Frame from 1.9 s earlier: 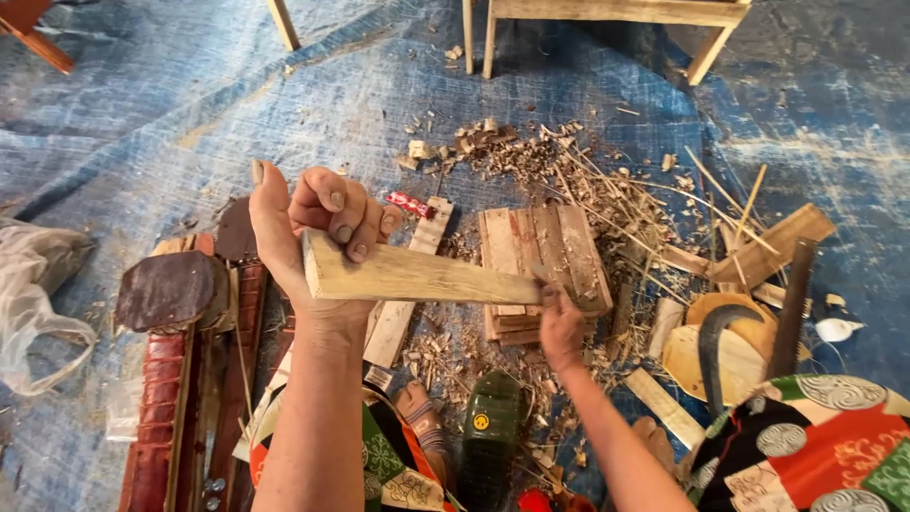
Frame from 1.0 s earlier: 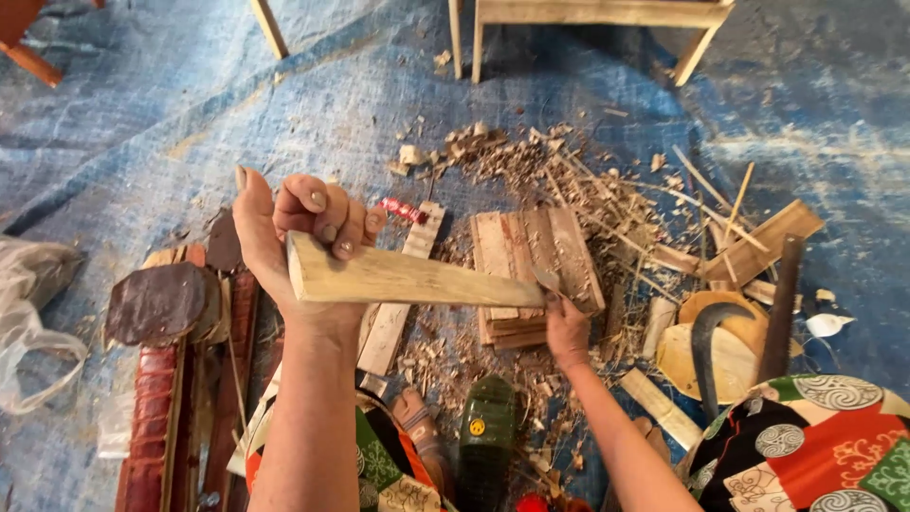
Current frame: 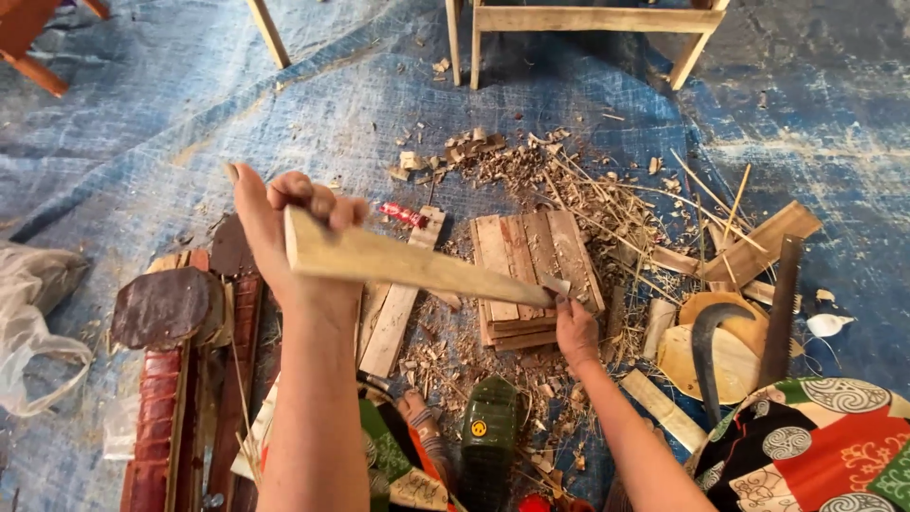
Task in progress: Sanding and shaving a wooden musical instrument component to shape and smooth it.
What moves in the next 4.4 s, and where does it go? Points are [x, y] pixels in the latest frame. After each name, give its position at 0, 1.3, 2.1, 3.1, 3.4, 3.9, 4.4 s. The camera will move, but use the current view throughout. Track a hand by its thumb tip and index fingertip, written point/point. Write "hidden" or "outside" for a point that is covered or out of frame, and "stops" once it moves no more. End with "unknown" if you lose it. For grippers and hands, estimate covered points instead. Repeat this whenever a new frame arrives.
tapered pale wooden piece: [412, 267] [417, 254] [444, 266] [434, 275] [429, 266] stops
small piece of sandpaper: [556, 289] [485, 254] [463, 248] [496, 277] [549, 293] [480, 262] [526, 291]
left hand: [233, 166]/[292, 193] [257, 169]/[292, 179] [285, 177]/[332, 203] [253, 202]/[317, 214] [260, 185]/[323, 201] [236, 189]/[296, 192] [279, 169]/[346, 185]
right hand: [560, 299]/[558, 306] [478, 286]/[473, 260] [482, 286]/[461, 250] [502, 311]/[486, 283] [557, 306]/[557, 288] [482, 305]/[472, 270] [536, 290]/[512, 297]

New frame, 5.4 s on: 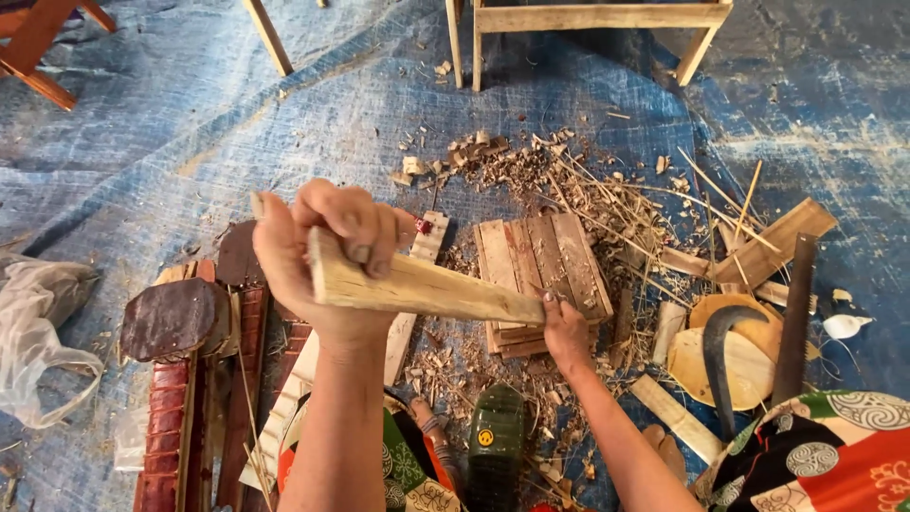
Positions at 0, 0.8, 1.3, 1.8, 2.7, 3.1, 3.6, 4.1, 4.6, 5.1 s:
tapered pale wooden piece: [424, 289] [415, 280] [422, 282] [419, 284] [420, 289] [420, 280] [402, 263] [417, 269] [413, 266] [422, 270]
small piece of sandpaper: [550, 299] [540, 299] [424, 255] [560, 307] [561, 311] [400, 259] [532, 297] [540, 299] [443, 241] [551, 299]
left hand: [268, 200]/[344, 236] [296, 216]/[326, 193] [314, 221]/[348, 199] [312, 211]/[347, 194] [315, 209]/[358, 195] [307, 212]/[341, 197] [233, 196]/[296, 209] [259, 205]/[316, 182] [263, 201]/[308, 193] [279, 201]/[320, 184]
right hand: [550, 298]/[547, 323] [545, 306]/[526, 314] [423, 324]/[412, 277] [561, 316]/[561, 339] [562, 311]/[553, 339] [398, 309]/[379, 261] [517, 322]/[530, 291] [540, 329]/[532, 285] [438, 295]/[419, 264] [538, 313]/[540, 289]

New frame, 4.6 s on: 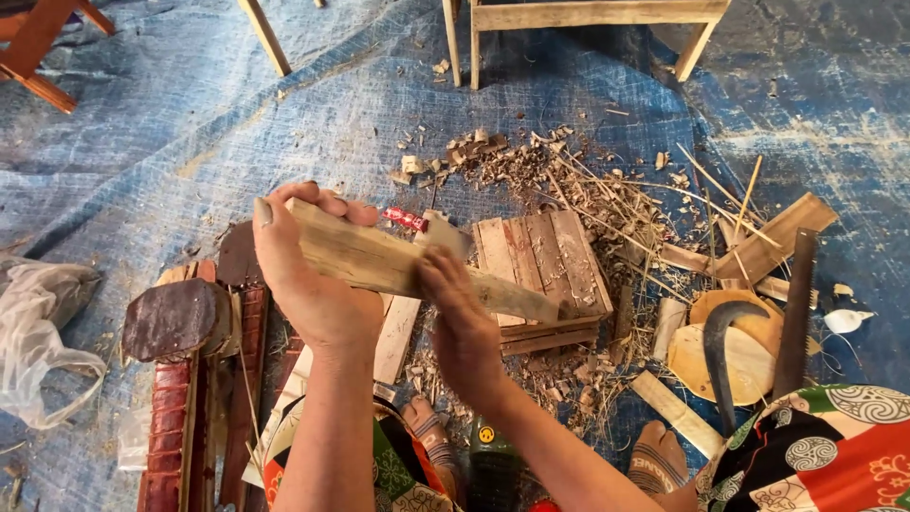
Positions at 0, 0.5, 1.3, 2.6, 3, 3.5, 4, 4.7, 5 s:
small piece of sandpaper: [441, 242] [550, 300] [555, 298] [481, 270] [540, 294] [475, 262] [561, 301] [534, 290] [553, 306]
left hand: [259, 202]/[305, 193] [275, 202]/[317, 185] [264, 199]/[306, 185] [263, 190]/[292, 180] [261, 199]/[280, 178] [274, 190]/[304, 170] [269, 191]/[299, 176] [258, 203]/[281, 184] [270, 192]/[304, 171]
right hand: [436, 295]/[417, 264] [538, 313]/[540, 289] [540, 295]/[541, 280] [475, 313]/[462, 274] [538, 310]/[533, 276] [470, 306]/[459, 266] [553, 313]/[547, 292] [530, 325]/[526, 287] [544, 328]/[544, 298]

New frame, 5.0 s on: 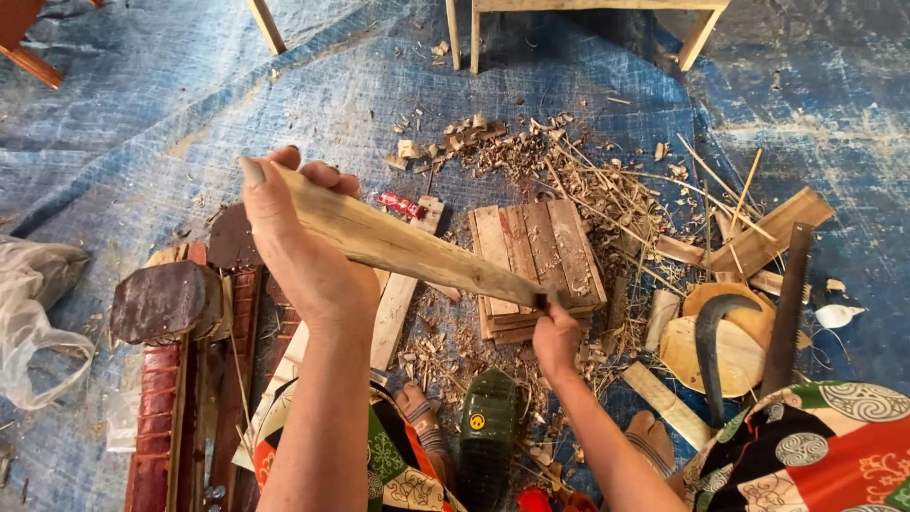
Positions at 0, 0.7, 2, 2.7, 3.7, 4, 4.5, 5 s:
tapered pale wooden piece: [401, 249] [398, 251] [394, 272] [386, 279] [407, 296] [485, 299] [400, 266] [382, 260]
small piece of sandpaper: [547, 296] [552, 292] [541, 277] [504, 290] [523, 325] [503, 316] [598, 271] [522, 292]
left hand: [251, 172]/[289, 152] [224, 183]/[263, 165] [195, 205]/[290, 232] [198, 188]/[289, 231] [288, 200]/[349, 229] [475, 200]/[493, 257] [210, 159]/[285, 196] [207, 169]/[298, 196]
right hand: [538, 317]/[538, 288] [546, 297]/[538, 289] [545, 290]/[534, 277] [508, 317]/[498, 295] [531, 321]/[528, 341] [508, 316]/[499, 321] [609, 279]/[607, 273] [516, 302]/[511, 304]

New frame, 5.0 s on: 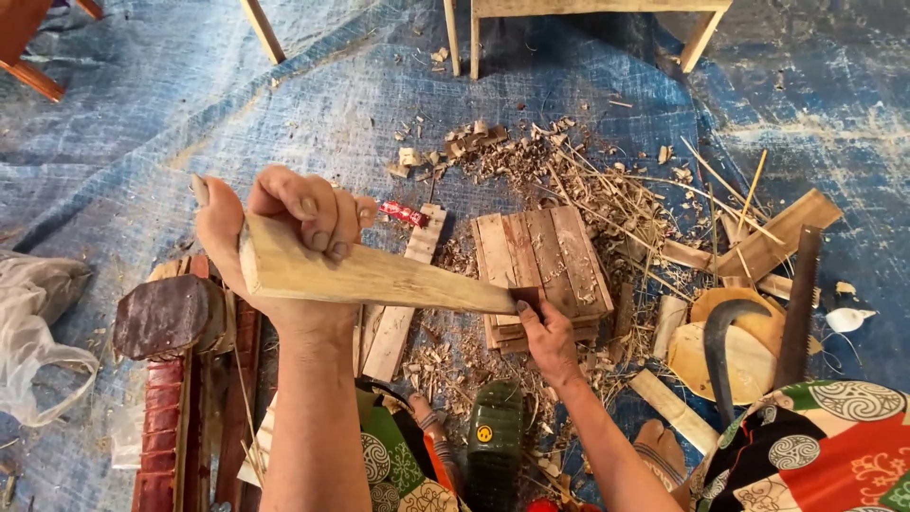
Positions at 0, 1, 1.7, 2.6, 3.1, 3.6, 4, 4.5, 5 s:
tapered pale wooden piece: [384, 277] [384, 288] [382, 288] [381, 291] [372, 290] [377, 296] [380, 301] [377, 301] [370, 310]
small piece of sandpaper: [525, 299] [532, 299] [538, 300] [536, 301] [450, 290] [516, 293] [462, 294] [495, 295] [519, 292]
left hand: [202, 191]/[296, 216] [206, 205]/[303, 232] [196, 212]/[292, 230] [200, 207]/[301, 230] [172, 214]/[273, 233] [203, 208]/[305, 234] [193, 223]/[292, 250] [215, 215]/[312, 239] [208, 231]/[301, 256]
right hand: [519, 308]/[514, 311] [526, 305]/[516, 299] [537, 307]/[531, 310] [535, 308]/[526, 300] [454, 312]/[442, 280] [513, 291]/[497, 291] [460, 313]/[449, 270] [504, 305]/[485, 291] [523, 298]/[509, 300]

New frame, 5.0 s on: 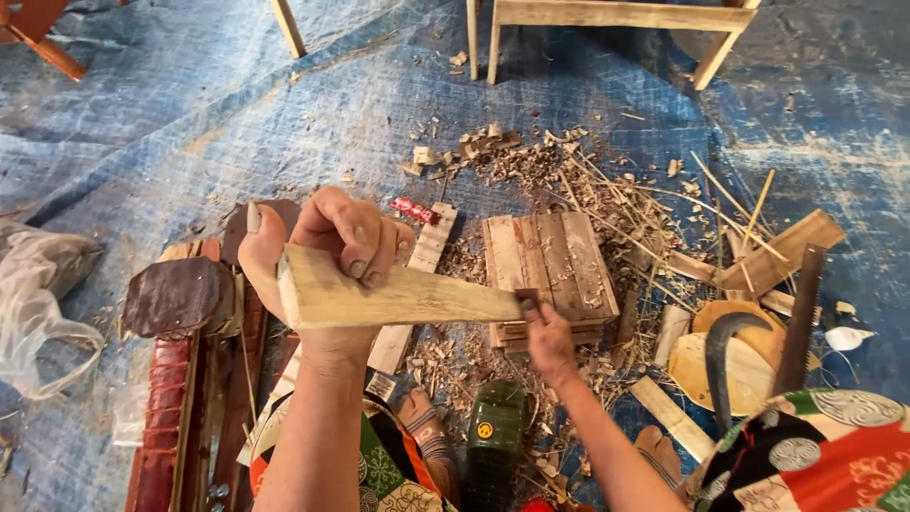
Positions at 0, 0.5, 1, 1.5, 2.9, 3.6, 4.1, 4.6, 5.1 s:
tapered pale wooden piece: [402, 297] [411, 309] [411, 319] [402, 324] [417, 320] [408, 318] [409, 310] [431, 285] [416, 289]
small piece of sandpaper: [526, 299] [456, 301] [539, 300] [467, 303] [522, 296] [534, 321] [500, 296] [514, 290] [487, 285]
left hand: [258, 212]/[344, 241] [282, 220]/[372, 264] [275, 235]/[358, 284] [299, 241]/[380, 283] [283, 234]/[372, 273] [254, 235]/[341, 267] [258, 230]/[344, 250] [294, 198]/[367, 212] [285, 239]/[326, 181]
right hand: [530, 305]/[515, 306] [467, 314]/[442, 282] [539, 302]/[530, 304] [475, 313]/[445, 293] [521, 298]/[506, 303] [531, 327]/[527, 317] [487, 336]/[498, 295] [511, 310]/[511, 285] [491, 321]/[483, 284]

